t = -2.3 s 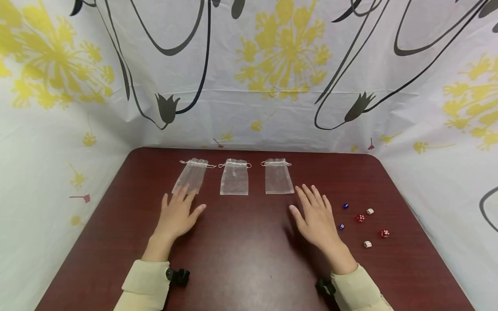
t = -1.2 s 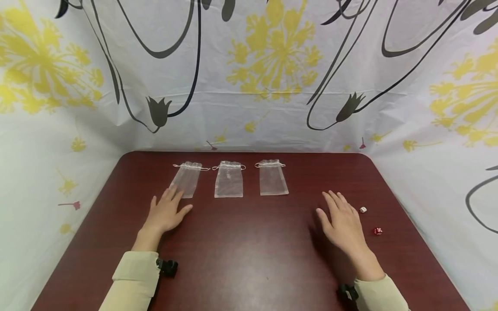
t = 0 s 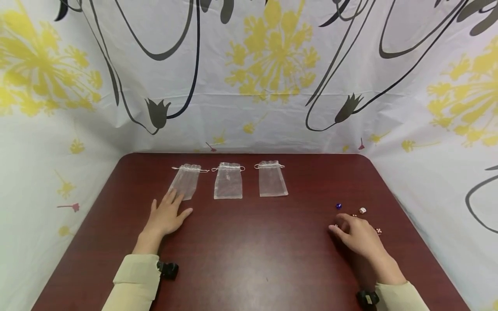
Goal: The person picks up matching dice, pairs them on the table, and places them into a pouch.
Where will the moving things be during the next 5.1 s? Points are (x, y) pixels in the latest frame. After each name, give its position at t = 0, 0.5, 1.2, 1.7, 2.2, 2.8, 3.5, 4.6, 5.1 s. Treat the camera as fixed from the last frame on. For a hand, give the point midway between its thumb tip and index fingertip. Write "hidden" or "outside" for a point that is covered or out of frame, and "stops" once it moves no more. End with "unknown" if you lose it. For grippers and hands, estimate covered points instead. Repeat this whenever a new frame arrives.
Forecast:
small blue die: (335, 226) (335, 226) (328, 222) (323, 219) (294, 218) (265, 218) hidden (234, 235) (234, 235)
right hand: (337, 222) (335, 227) (335, 224) (323, 222) (295, 221) (265, 220) (241, 227) (243, 229) (262, 221)

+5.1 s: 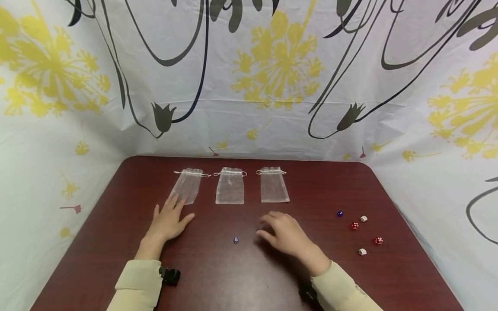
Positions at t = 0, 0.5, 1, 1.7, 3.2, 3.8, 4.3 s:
small blue die: (340, 213) (340, 213) (340, 213) (340, 213) (340, 214) (332, 209) (320, 209)
right hand: (264, 226) (281, 221) (304, 219) (336, 209) (342, 217) (334, 210) (322, 210)

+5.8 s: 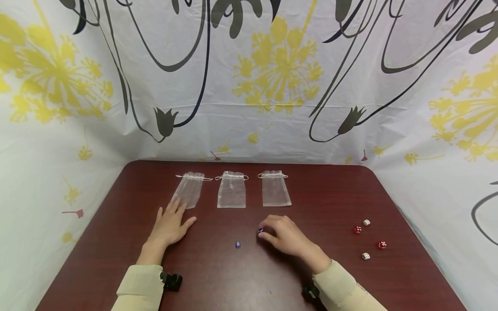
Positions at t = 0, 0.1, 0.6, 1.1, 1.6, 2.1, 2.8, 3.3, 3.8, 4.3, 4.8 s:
small blue die: (261, 231) (257, 233) (254, 240) stops
sheer white drawstring pouch: (188, 190) (188, 190) (188, 190) (188, 190) (188, 190) (188, 190) (188, 190) (189, 190) (188, 190) (191, 190) (200, 187)
right hand: (263, 232) (260, 235) (258, 244) (257, 244) (260, 233) (262, 214) (224, 190) (207, 185) (208, 185) (213, 183) (228, 186)

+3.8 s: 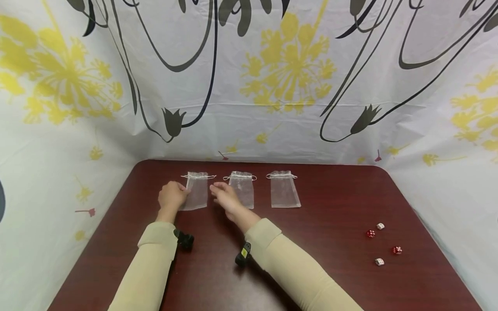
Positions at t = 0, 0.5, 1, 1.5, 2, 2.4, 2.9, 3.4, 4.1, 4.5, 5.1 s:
sheer white drawstring pouch: (195, 191) (198, 191) (208, 188) (222, 196) (235, 206) (243, 209) (249, 216) (247, 214) (247, 219) (238, 215) (241, 224)
left hand: (192, 192) (194, 189) (203, 190) (215, 196) (228, 205) (235, 208) (242, 213) (242, 206) (235, 209) stops
right hand: (215, 186) (220, 184) (235, 187) (250, 194) (265, 200) (271, 200) (267, 208) (264, 211) (261, 213) (256, 208) (256, 208)

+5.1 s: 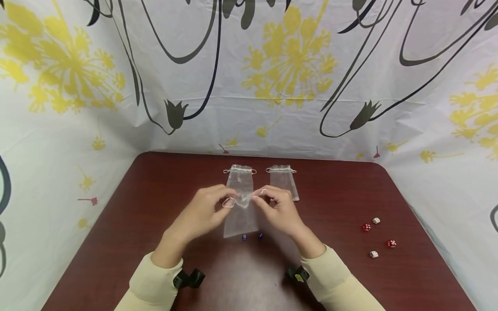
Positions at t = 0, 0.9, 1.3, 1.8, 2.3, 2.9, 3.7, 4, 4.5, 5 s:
small blue die: (244, 238) (244, 238) (244, 238) (244, 238) (244, 238) (244, 234) (261, 197) (265, 188) (242, 191) (228, 219)
sheer white drawstring pouch: (241, 214) (228, 197) (223, 196) (223, 197) (223, 199) (224, 201) (224, 203) (227, 204) (240, 207) (238, 206)
left hand: (239, 201) (221, 194) (215, 193) (216, 194) (217, 195) (218, 198) (219, 198) (223, 199) (237, 201) (234, 199)
right hand: (256, 199) (258, 201) (252, 208) (245, 223) (244, 230) (245, 237) (263, 200) (266, 191) (243, 194) (251, 190)

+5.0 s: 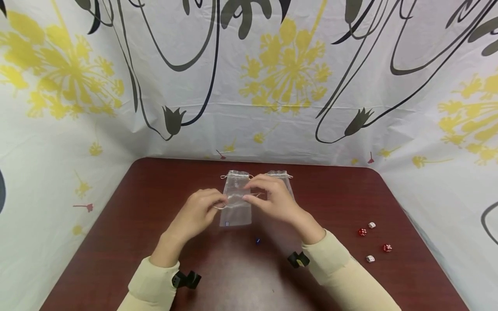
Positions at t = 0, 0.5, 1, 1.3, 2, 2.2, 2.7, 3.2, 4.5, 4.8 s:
small blue die: (226, 224) (223, 222) (221, 222) (222, 222) (223, 223) (223, 223) (222, 224) (226, 223) (233, 231) (226, 207)
small blue die: (258, 241) (258, 241) (258, 241) (258, 241) (257, 241) (256, 241) (258, 233) (266, 192) (238, 232) (230, 210)
sheer white drawstring pouch: (236, 211) (233, 209) (230, 208) (231, 208) (232, 210) (233, 209) (232, 211) (235, 210) (242, 210) (236, 200)
left hand: (232, 204) (227, 202) (225, 203) (225, 204) (227, 205) (227, 205) (226, 205) (231, 204) (229, 189) (217, 183)
right hand: (248, 195) (268, 199) (265, 211) (262, 224) (262, 243) (259, 242) (260, 235) (266, 196) stops

